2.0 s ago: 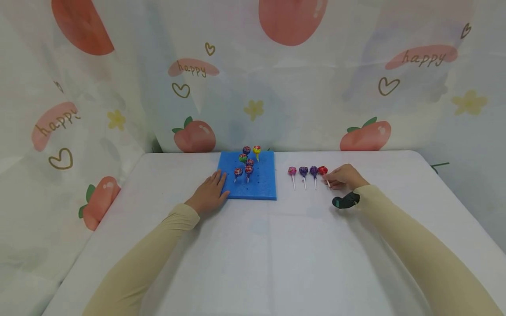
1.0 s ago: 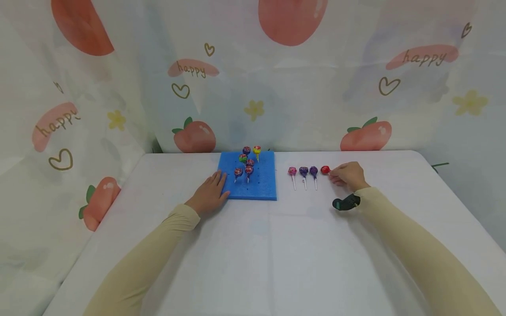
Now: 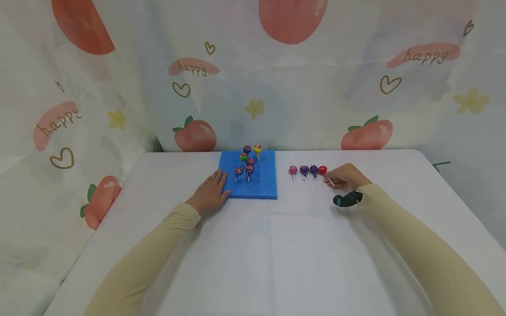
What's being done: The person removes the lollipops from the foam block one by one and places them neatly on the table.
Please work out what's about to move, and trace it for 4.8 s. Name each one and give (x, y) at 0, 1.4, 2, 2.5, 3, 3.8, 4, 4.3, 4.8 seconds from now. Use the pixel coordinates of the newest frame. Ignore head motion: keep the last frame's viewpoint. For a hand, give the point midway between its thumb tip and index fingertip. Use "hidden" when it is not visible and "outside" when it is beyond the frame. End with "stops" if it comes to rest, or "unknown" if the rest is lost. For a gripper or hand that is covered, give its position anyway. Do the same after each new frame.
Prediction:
right hand: (334, 177) (335, 177) (334, 177) (334, 177) (338, 174) (299, 160) (286, 162) (275, 166) (266, 172)

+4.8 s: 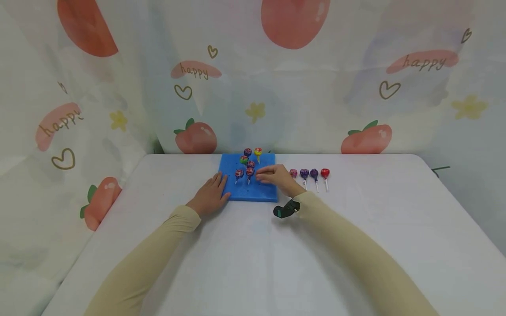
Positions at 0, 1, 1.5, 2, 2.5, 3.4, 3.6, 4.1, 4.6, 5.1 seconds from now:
purple lollipop: (250, 173) (249, 173) (249, 173) (251, 169) (252, 167) (266, 162) (274, 157) (306, 146) (332, 152) (342, 162)
right hand: (266, 175) (258, 179) (257, 178) (258, 175) (260, 174) (274, 169) (281, 164) (312, 156) (338, 160) (349, 169)

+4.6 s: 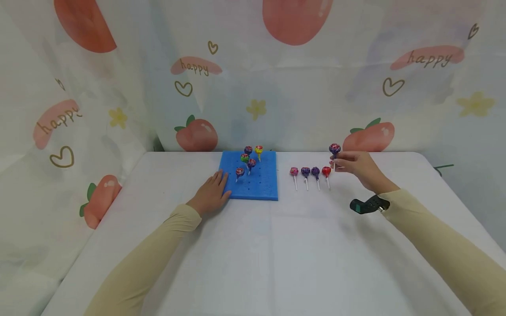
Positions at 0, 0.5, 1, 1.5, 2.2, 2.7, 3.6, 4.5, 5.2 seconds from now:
purple lollipop: (334, 151) (344, 161) (342, 168) (341, 171) (337, 172) stops
right hand: (341, 159) (352, 168) (351, 175) (350, 177) (348, 178) (346, 179) (346, 161) (275, 163) (261, 167)

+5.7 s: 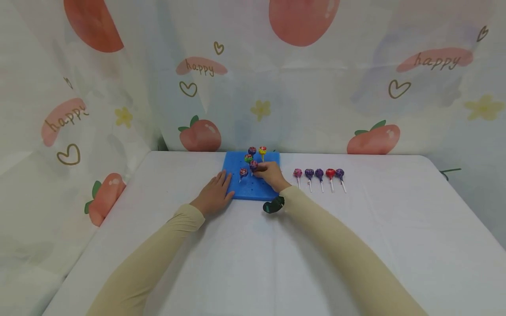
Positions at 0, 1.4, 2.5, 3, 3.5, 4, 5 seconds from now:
purple lollipop: (254, 166) (271, 158) (303, 197) stops
right hand: (262, 170) (277, 167) (312, 206) (311, 207) (310, 208) (314, 203) (257, 173)

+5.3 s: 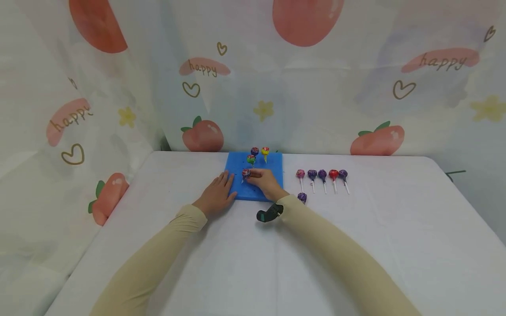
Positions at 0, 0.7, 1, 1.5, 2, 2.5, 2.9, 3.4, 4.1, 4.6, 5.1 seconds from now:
purple lollipop: (246, 174) (242, 168) (242, 165) (244, 163) (257, 163) (287, 166) (309, 174) (313, 189) (316, 197) stops
right hand: (256, 175) (251, 171) (251, 168) (254, 166) (267, 167) (296, 172) (318, 180) (323, 195) (326, 203) stops

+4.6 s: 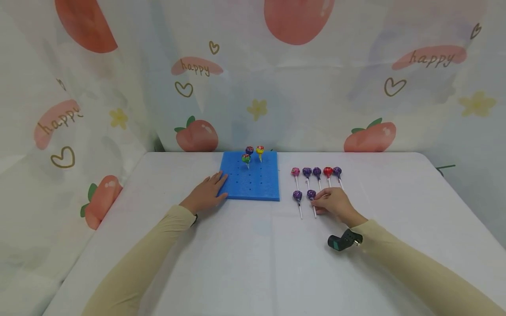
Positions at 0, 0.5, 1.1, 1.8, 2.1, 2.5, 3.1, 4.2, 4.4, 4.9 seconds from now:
yellow lollipop: (260, 150) (260, 150) (260, 150) (260, 150) (260, 150) (260, 150) (260, 150) (260, 151) (261, 150) (267, 140)
right hand: (321, 202) (321, 203) (322, 205) (325, 207) (326, 194) (307, 162) (277, 152) (270, 156) (270, 155) (276, 146)

